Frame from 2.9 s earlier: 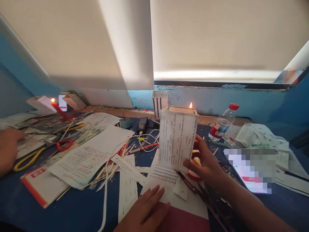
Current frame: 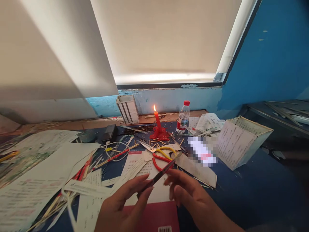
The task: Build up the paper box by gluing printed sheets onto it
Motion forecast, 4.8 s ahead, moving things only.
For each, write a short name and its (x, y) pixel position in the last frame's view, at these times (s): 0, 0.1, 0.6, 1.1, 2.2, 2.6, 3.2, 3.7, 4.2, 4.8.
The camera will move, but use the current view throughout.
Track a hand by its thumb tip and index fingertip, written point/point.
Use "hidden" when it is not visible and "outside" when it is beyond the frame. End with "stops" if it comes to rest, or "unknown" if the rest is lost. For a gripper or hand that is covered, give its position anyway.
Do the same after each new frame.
pink and black craft knife: (159, 175) (161, 168) (152, 154) (161, 148) hidden hidden hidden hidden (163, 140) (163, 143)
scissors with red and yellow handles: (160, 155) (160, 155) (154, 154) (158, 153) (166, 145) (167, 145) (167, 144) (167, 143) (170, 141) (170, 140)
long printed paper strip: (130, 174) (130, 174) (107, 167) (105, 169) (112, 155) (104, 162) stops
left hand: (149, 190)/(145, 180) (149, 186)/(146, 175) (121, 191)/(111, 176) (156, 170)/(154, 156) (130, 169)/(133, 162) (146, 162)/(146, 154) (143, 155)/(148, 159) (144, 152)/(144, 158) (147, 166)/(149, 159) (151, 169)/(148, 152)
right hand: (174, 188)/(164, 174) (159, 171)/(151, 174) (151, 159)/(155, 152) (161, 154)/(164, 147) (168, 146)/(171, 139) (169, 147)/(172, 142) (172, 145)/(173, 140) (171, 145)/(172, 139) (168, 148)/(166, 140) (166, 146)/(163, 141)

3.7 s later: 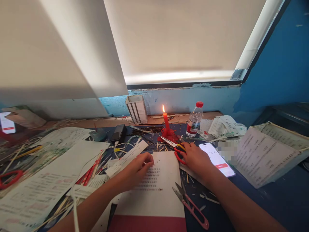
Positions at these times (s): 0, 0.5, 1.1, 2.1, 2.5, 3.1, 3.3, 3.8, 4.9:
pink and black craft knife: hidden (173, 146) (173, 148) (167, 162) (166, 162) (164, 169) (167, 159) (165, 160) (163, 159)
left hand: (152, 160)/(151, 166) (154, 176)/(157, 167) (159, 179)/(156, 158) (152, 189)/(150, 165) (151, 189)/(148, 165) stops
right hand: (182, 152)/(183, 145) (178, 156)/(176, 146) (176, 153)/(173, 147) (171, 163)/(163, 161) (170, 162)/(162, 160) (169, 166)/(160, 165) (170, 162)/(161, 159) (169, 162)/(161, 159) (166, 161)/(159, 159)

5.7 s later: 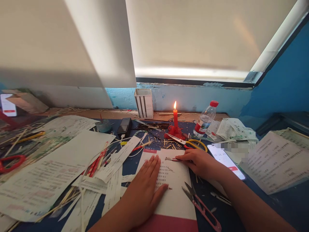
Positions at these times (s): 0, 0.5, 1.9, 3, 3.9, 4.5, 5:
pink and black craft knife: (179, 160) (179, 162) (178, 161) (182, 153) stops
right hand: (183, 161)/(173, 159) (183, 163)/(174, 162) (183, 161)/(173, 159) (185, 155)/(177, 152) stops

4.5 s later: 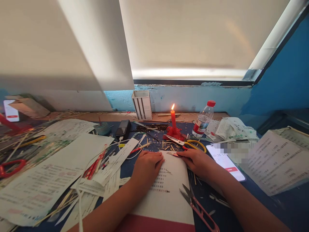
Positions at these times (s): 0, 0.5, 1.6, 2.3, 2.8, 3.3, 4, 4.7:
pink and black craft knife: (179, 155) (179, 156) (185, 164) (191, 156) (189, 150) (189, 154) (185, 154) (184, 155)
pink thread snips: (199, 209) (199, 209) (202, 209) (208, 207) stops
left hand: (162, 160)/(165, 159) (162, 159)/(164, 159) (176, 203)/(177, 175) (152, 173)/(149, 156) (170, 181)/(167, 159) (164, 166)/(159, 152) (168, 194)/(171, 194) (142, 176)/(144, 176)
right hand: (182, 158)/(175, 154) (182, 158)/(174, 154) (192, 204)/(178, 163) (189, 166)/(186, 156) (188, 154)/(186, 153) (187, 156)/(184, 155) (185, 158)/(183, 157) (182, 160)/(179, 152)

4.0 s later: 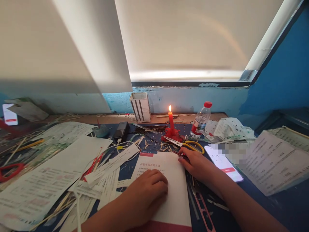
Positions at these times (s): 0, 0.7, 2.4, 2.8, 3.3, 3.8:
pink and black craft knife: (182, 155) (180, 156) (228, 133) (220, 175) (191, 173) (191, 173)
white and maroon booklet: (158, 194) (158, 196) (182, 201) (186, 210) (186, 215) (186, 215)
left hand: (163, 196)/(166, 196) (137, 178)/(140, 178) outside/(207, 221) outside/(192, 193) (177, 213)/(172, 180) (180, 183)/(181, 185)
right hand: (181, 159)/(179, 158) (179, 161)/(176, 153) (229, 132)/(216, 132) (221, 178)/(211, 158) (198, 186)/(184, 175) (196, 188)/(185, 175)

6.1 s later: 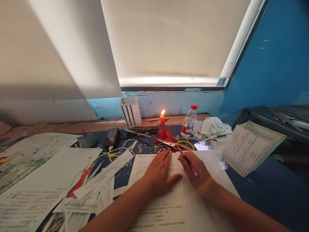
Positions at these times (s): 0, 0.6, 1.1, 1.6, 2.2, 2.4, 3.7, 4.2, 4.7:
pink and black craft knife: (190, 166) (181, 169) (182, 169) (183, 166) (191, 162) (186, 157) (179, 167) (178, 165) (178, 169)
left hand: (181, 176)/(171, 154) (168, 162)/(171, 155) (160, 156)/(162, 152) (178, 172)/(183, 169) (183, 188)/(180, 166) (182, 190)/(179, 166) (179, 194)/(176, 169) stops
right hand: (182, 158)/(179, 161) (175, 167)/(174, 171) (179, 171)/(175, 169) (181, 169)/(174, 160) (184, 160)/(180, 157) (180, 155)/(176, 150) (175, 166)/(169, 163) (174, 164)/(169, 160) (174, 168)/(169, 168)

